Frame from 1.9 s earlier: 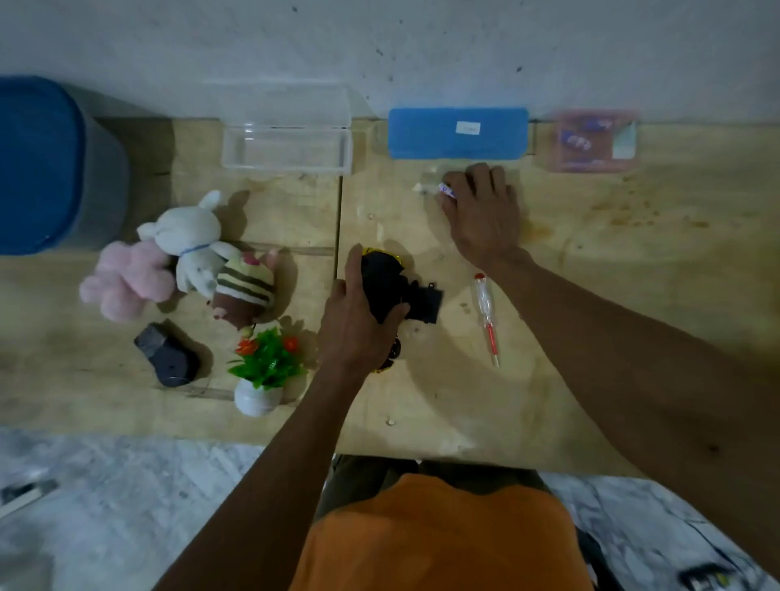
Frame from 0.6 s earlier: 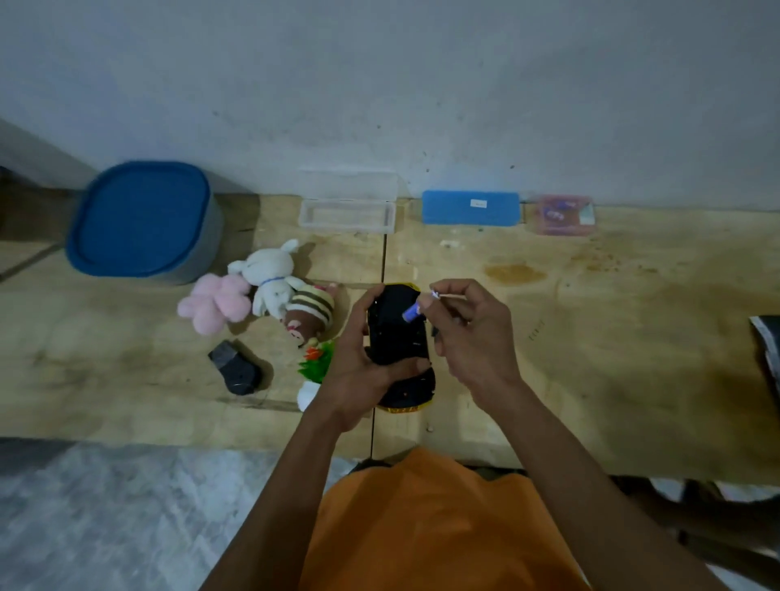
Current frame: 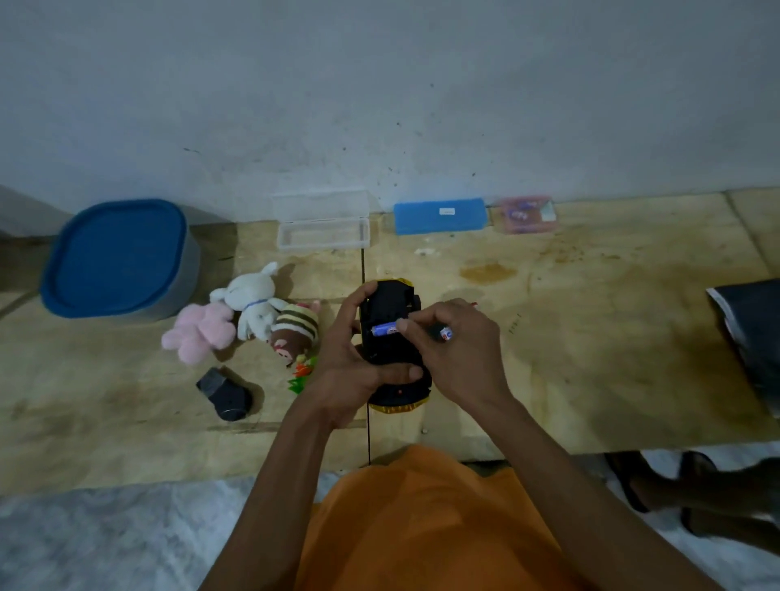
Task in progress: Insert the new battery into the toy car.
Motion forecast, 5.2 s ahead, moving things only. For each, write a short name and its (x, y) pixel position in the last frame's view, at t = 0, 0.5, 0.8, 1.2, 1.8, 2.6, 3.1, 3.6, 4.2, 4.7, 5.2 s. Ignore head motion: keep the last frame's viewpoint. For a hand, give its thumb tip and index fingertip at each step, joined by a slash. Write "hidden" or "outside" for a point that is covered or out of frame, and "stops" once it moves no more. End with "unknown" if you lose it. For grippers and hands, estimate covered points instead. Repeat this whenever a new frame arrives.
gold toy car with black underside: (394, 346) (386, 360) (362, 369) (369, 365) (372, 364) (375, 365) (373, 364) (361, 360) (359, 352) (352, 360) (357, 360)
blue and white battery: (386, 329) (382, 344) (357, 354) (365, 351) (368, 350) hidden hidden (347, 340) (346, 331) (347, 343) (353, 342)
blue and white battery: hidden hidden (442, 358) (438, 359) (427, 340) (361, 344) (355, 348) (349, 349) (349, 344) (349, 354) (355, 352)
blue and white battery: hidden hidden hidden hidden (440, 335) (393, 339) hidden hidden hidden (406, 323) (386, 340)
left hand: (420, 379)/(389, 288) (412, 393)/(381, 303) (389, 399)/(357, 317) (398, 398)/(361, 311) (399, 397)/(366, 311) (394, 400)/(370, 309) (393, 401)/(369, 307) (381, 397)/(358, 303) (376, 384)/(353, 294) (369, 408)/(346, 309) (377, 410)/(350, 309)
right hand: (402, 323)/(409, 321) (413, 318)/(424, 336) (433, 345)/(415, 337) (420, 343)/(410, 333) (418, 329)/(405, 321) (358, 351)/(357, 335) (355, 357)/(347, 349) (353, 345)/(353, 340) (353, 340)/(351, 336) (395, 333)/(381, 305) (379, 328)/(389, 316)

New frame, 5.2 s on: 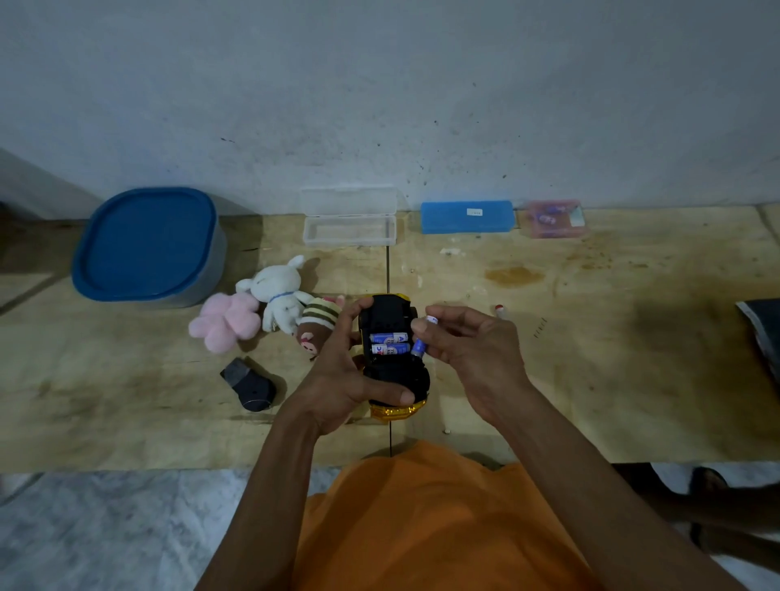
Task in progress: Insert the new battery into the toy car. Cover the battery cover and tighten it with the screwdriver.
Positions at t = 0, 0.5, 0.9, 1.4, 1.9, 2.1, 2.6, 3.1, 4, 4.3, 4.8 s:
gold toy car with black underside: (392, 356) (388, 349) (387, 349) (392, 356) (400, 360) (404, 364) (412, 351) (409, 358) (410, 372) (412, 370) (406, 363)
blue and white battery: (389, 338) (383, 331) (382, 332) (387, 340) (397, 345) (401, 348) (409, 336) (407, 341) hidden hidden hidden
blue and white battery: (390, 349) (381, 343) (382, 343) (386, 352) (397, 354) (403, 358) (410, 346) (408, 352) hidden hidden hidden
blue and white battery: (423, 338) (395, 349) (381, 355) (383, 363) (398, 364) (404, 367) (412, 355) (409, 362) hidden hidden hidden
black battery cover: (457, 319) (457, 319) (457, 319) (458, 324) (458, 328) (458, 326) (454, 331) (445, 319) (410, 365) (411, 365) (408, 354)
left hand: (413, 407)/(385, 305) (408, 399)/(376, 299) (408, 402)/(377, 302) (407, 409)/(383, 307) (420, 404)/(390, 316) (420, 408)/(395, 320) (430, 396)/(402, 308) (429, 408)/(399, 310) (428, 433)/(405, 319) (430, 432)/(406, 317) (431, 417)/(403, 311)
right hand: (417, 325)/(426, 313) (402, 336)/(422, 341) (388, 346)/(405, 347) (386, 359)/(409, 348) (465, 328)/(472, 323) (456, 330)/(473, 317) (466, 325)/(470, 327) (458, 305)/(457, 302) (420, 343)/(419, 336) (419, 342)/(422, 334) (414, 347)/(416, 335)

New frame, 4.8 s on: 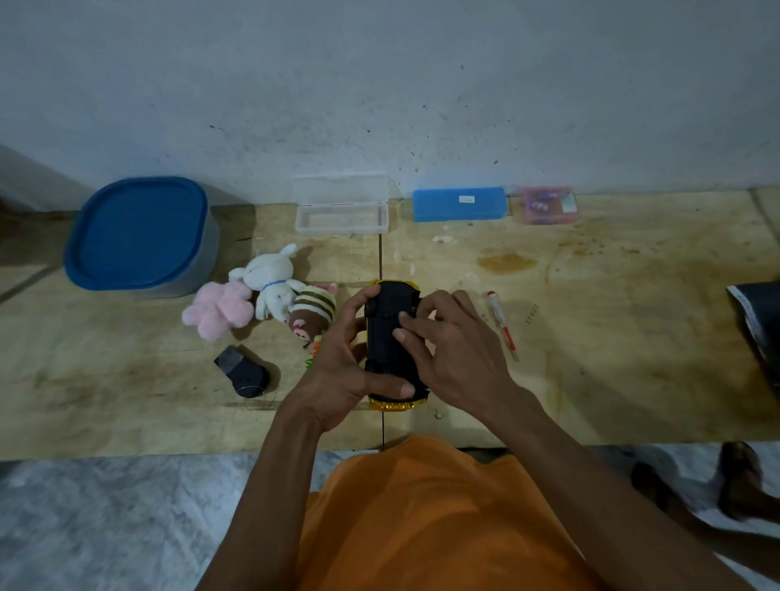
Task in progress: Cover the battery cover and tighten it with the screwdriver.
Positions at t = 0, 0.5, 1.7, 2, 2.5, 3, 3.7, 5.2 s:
gold toy car with black underside: (394, 345) (395, 340) (406, 335) (402, 338) (402, 342) (401, 347) (399, 345) (387, 347)
red and clear screwdriver: (501, 322) hidden (453, 258) (448, 261) (450, 268) (436, 275) (425, 270) (409, 275)
left hand: (417, 397)/(390, 294) (414, 391)/(390, 292) (422, 370)/(402, 287) (418, 374)/(398, 290) (420, 379)/(399, 292) (419, 381)/(396, 294) (417, 381)/(394, 293) (409, 383)/(386, 296)
right hand: (401, 329)/(405, 318) (451, 290)/(449, 278) (448, 260)/(471, 216) (445, 260)/(467, 218) (443, 268)/(467, 225) (432, 280)/(444, 230) (425, 267)/(437, 229) (415, 272)/(426, 244)

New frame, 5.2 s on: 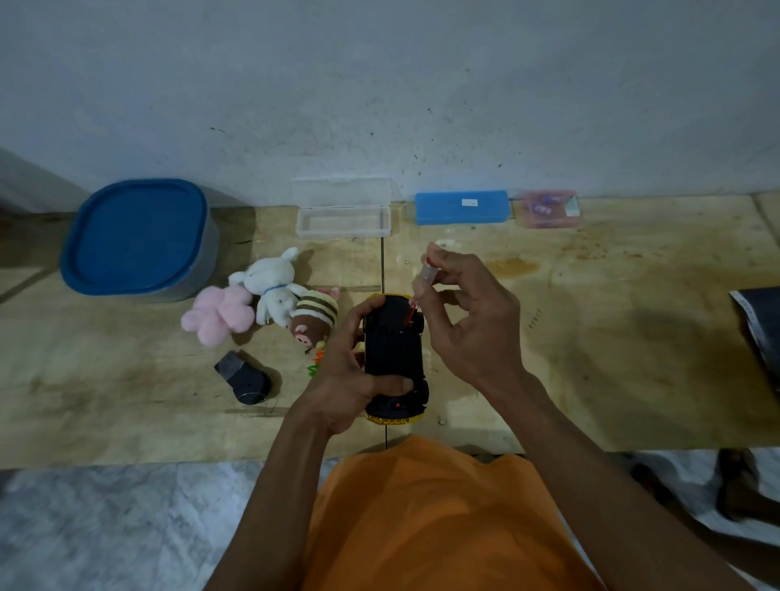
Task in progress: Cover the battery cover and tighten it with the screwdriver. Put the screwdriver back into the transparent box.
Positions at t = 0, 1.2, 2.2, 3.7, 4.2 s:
gold toy car with black underside: (395, 357) (408, 335) (447, 323) (439, 336) (439, 336)
red and clear screwdriver: (420, 286) (552, 305) (601, 296) (364, 227) (332, 216)
left hand: (416, 394)/(392, 304) (411, 333)/(399, 284) (467, 319)/(451, 302) (322, 259)/(307, 241) (315, 221)/(301, 207)
right hand: (423, 281)/(435, 252) (552, 298)/(576, 266) (597, 290)/(608, 256) (366, 227)/(365, 225) (349, 223)/(347, 221)

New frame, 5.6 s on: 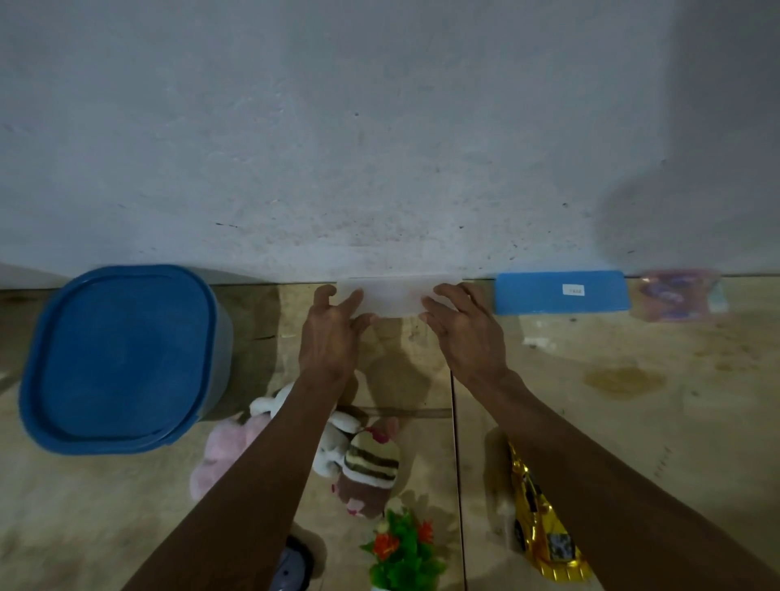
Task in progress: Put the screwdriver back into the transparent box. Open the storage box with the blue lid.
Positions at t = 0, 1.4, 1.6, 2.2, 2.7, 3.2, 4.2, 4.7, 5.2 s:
blue storage box lid: (118, 358) (118, 358) (118, 358) (126, 358) (139, 352) (125, 347) outside (116, 544) (106, 549)
left hand: (366, 315)/(355, 292) (246, 561)/(245, 531) (180, 570)/(165, 535) (79, 398)/(24, 356) (99, 399)/(47, 348) (83, 398)/(29, 345) outside outside/(7, 540) (67, 590)/(3, 536)
right hand: (432, 319)/(433, 303) (321, 540)/(310, 511) (270, 558)/(263, 519) (163, 401)/(192, 362) (174, 378)/(203, 364) (154, 378)/(192, 356) outside/(163, 580) (144, 588)/(192, 536) outside/(189, 537)

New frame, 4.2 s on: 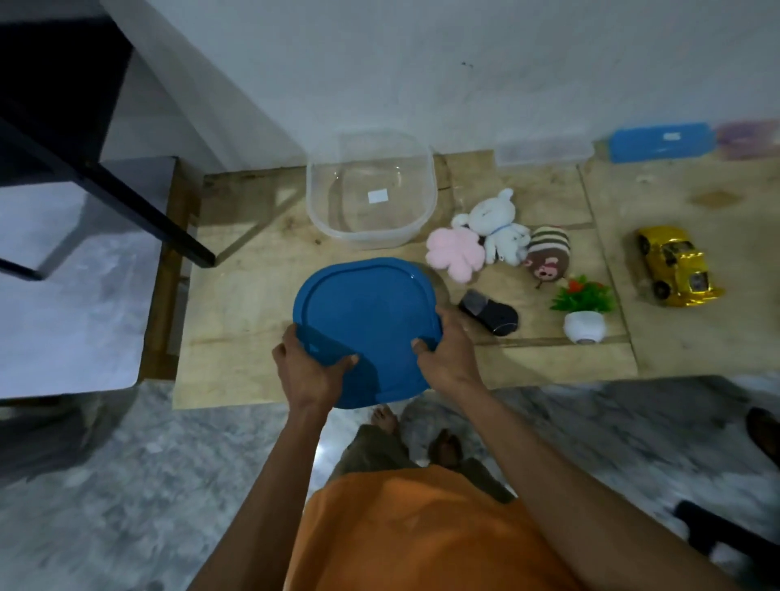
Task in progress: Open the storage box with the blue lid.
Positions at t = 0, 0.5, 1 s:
left hand: (357, 357)/(300, 326) (345, 346)/(298, 310) (350, 335)/(297, 306)

